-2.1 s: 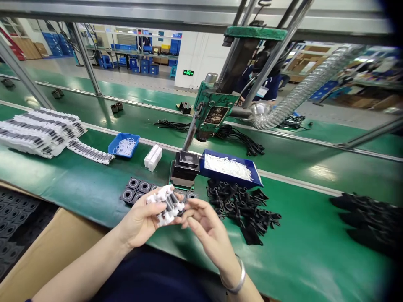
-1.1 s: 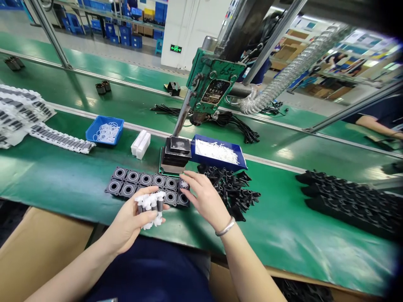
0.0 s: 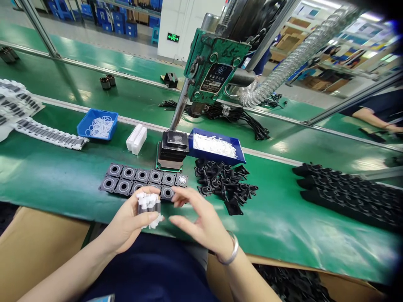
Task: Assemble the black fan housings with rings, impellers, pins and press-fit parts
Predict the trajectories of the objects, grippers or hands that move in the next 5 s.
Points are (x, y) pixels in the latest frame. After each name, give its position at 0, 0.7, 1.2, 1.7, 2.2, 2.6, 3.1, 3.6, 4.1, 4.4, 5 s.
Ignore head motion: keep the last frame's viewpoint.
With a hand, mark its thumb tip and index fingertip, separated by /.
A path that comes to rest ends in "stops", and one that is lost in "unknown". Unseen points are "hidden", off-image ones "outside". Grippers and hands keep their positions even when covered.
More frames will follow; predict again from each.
bunch of white impeller rotors: (149, 208) (146, 204) (142, 203) (148, 206) (145, 211) (139, 208) (136, 205) (125, 201) (130, 200) (124, 201) (120, 198)
white impeller rotor: hidden (178, 177) (168, 178) stops
white impeller rotor: hidden hidden hidden hidden (157, 210) (174, 192) (169, 193) (163, 193) hidden hidden hidden
white impeller rotor: hidden hidden hidden hidden hidden hidden (154, 207) (160, 176) (158, 176) stops
left hand: (158, 213)/(156, 192) (155, 209)/(154, 190) (148, 208)/(145, 185) (155, 214)/(152, 191) (152, 215)/(151, 194) (148, 210)/(145, 194) (145, 208)/(142, 195) (135, 203)/(131, 186) (135, 207)/(130, 184) (130, 205)/(132, 186) (125, 201)/(127, 185)
right hand: (170, 217)/(171, 189) (180, 181)/(176, 174) (156, 208)/(155, 184) (146, 215)/(156, 203) (163, 207)/(165, 203) (173, 192)/(172, 190) (149, 215)/(149, 200) (159, 176)/(155, 172) (133, 208)/(130, 187) (147, 191)/(145, 187) (152, 189)/(152, 186)

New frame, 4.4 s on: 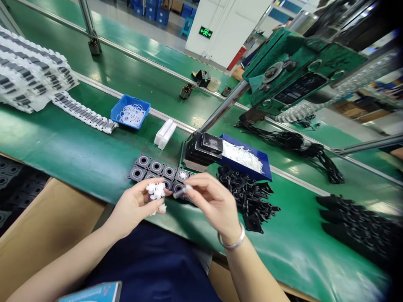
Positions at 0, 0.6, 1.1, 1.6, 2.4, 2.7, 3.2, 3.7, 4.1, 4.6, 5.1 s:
bunch of white impeller rotors: (156, 195) (153, 191) (167, 214) (172, 214) (172, 213) (172, 214) (173, 214) (173, 215) (173, 215) (172, 214) (162, 200)
left hand: (165, 201)/(162, 180) (161, 196)/(158, 178) (167, 220)/(176, 207) (171, 218)/(180, 208) (170, 217)/(179, 207) (169, 217)/(179, 208) (169, 218)/(178, 209) (169, 219)/(179, 209) (169, 219)/(179, 210) (169, 218)/(178, 209) (167, 210)/(167, 194)
right hand: (185, 191)/(182, 186) (184, 188)/(184, 185) (190, 198)/(185, 193) (189, 204)/(182, 195) (190, 204)/(181, 195) (189, 204)/(182, 194) (189, 204)/(182, 195) (188, 203)/(182, 195) (188, 204)/(181, 195) (192, 201)/(184, 193) (173, 207)/(172, 194)

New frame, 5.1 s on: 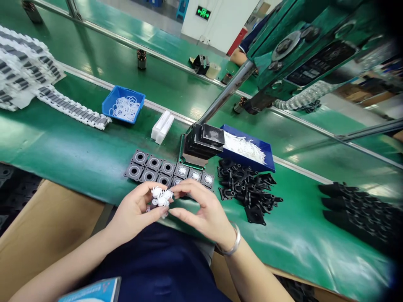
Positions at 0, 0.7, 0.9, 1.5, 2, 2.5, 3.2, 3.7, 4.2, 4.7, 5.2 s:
bunch of white impeller rotors: (161, 199) (149, 200) (137, 191) (144, 191) (132, 182) (143, 188) (126, 180) (110, 176) (114, 174) hidden hidden
white impeller rotor: hidden (169, 194) (174, 163) (167, 166) stops
white impeller rotor: hidden hidden hidden hidden (172, 179) hidden hidden (163, 180) stops
white impeller rotor: hidden hidden hidden hidden hidden (150, 190) (152, 160) stops
white impeller rotor: hidden hidden hidden hidden hidden hidden hidden hidden hidden (115, 171) (132, 170)
left hand: (166, 210)/(165, 192) (161, 217)/(154, 201) (149, 199)/(146, 189) (148, 197)/(143, 174) (139, 191)/(133, 169) (145, 200)/(145, 181) (129, 187)/(127, 167) (114, 179)/(111, 161) (117, 184)/(115, 162) (117, 171)/(123, 167) (131, 171)/(141, 157)
right hand: (172, 207)/(171, 193) (165, 197)/(169, 190) (171, 166)/(173, 161) (145, 214)/(148, 187) (170, 181)/(167, 175) (140, 199)/(144, 188) (140, 181)/(143, 163) (139, 166)/(139, 157) (127, 172)/(121, 153) (149, 174)/(146, 167) (165, 179)/(161, 166)

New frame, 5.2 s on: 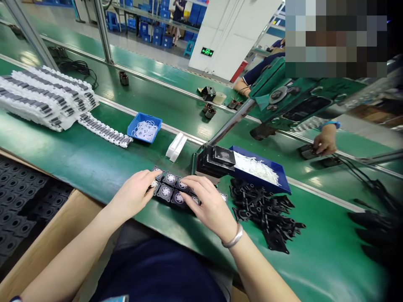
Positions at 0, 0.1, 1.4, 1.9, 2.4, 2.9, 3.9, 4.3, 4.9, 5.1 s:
bunch of white pins: hidden hidden hidden hidden (261, 155) (264, 189) (259, 241) (242, 246) (230, 244) (226, 238)
right hand: (185, 194)/(181, 182) (197, 196)/(196, 181) (257, 158)/(258, 159) (241, 154)/(242, 155) (255, 155)/(255, 156) (261, 196)/(266, 203) (255, 269)/(261, 212) (231, 265)/(235, 223) (221, 264)/(221, 222) (230, 270)/(228, 218)

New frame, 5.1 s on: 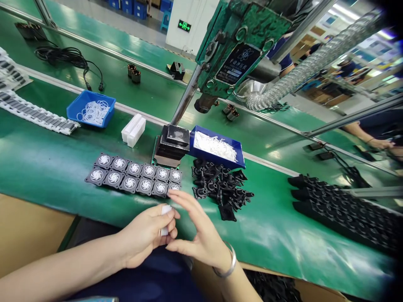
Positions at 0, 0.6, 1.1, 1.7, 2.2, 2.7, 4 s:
bunch of white pins: (165, 220) (166, 213) (157, 208) (154, 206) (159, 208) (156, 206) (154, 206)
thin white pin: hidden hidden hidden hidden (164, 209) (178, 185) hidden
left hand: (181, 209)/(177, 219) (183, 216)/(179, 226) (171, 209)/(170, 223) (164, 206)/(166, 221) (167, 211)/(164, 228) (166, 208)/(165, 220) (161, 206)/(165, 215)
right hand: (164, 250)/(167, 199) (172, 209)/(171, 215) (195, 176)/(190, 174) (187, 173)/(192, 167) (163, 208)/(170, 215) (185, 186)/(182, 185) (174, 169)/(170, 168)

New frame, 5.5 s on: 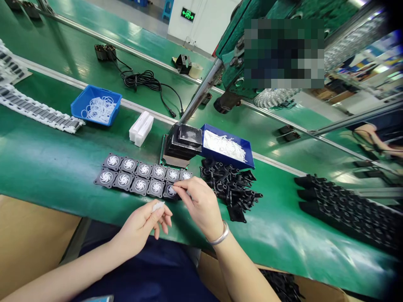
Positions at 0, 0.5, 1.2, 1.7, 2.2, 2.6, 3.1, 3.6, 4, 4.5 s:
bunch of white pins: (158, 206) (159, 207) (144, 202) (144, 203) (141, 203) (141, 203) (139, 209) (129, 204) stops
thin white pin: hidden hidden hidden hidden (149, 204) (156, 184) hidden hidden hidden hidden
left hand: (166, 207)/(170, 218) (165, 209)/(168, 223) (151, 203)/(158, 213) (150, 205)/(157, 214) (147, 203)/(154, 215) (147, 204)/(156, 212) (145, 210)/(149, 227) (136, 203)/(146, 211) (135, 202)/(147, 210) (132, 206)/(140, 220)
right hand: (176, 188)/(174, 188) (162, 209)/(161, 201) (165, 166)/(160, 166) (161, 170)/(163, 164) (158, 195)/(156, 199) (161, 185)/(156, 184) (140, 208)/(141, 209) (146, 163)/(142, 163) (144, 166)/(147, 161) (133, 199)/(133, 203)

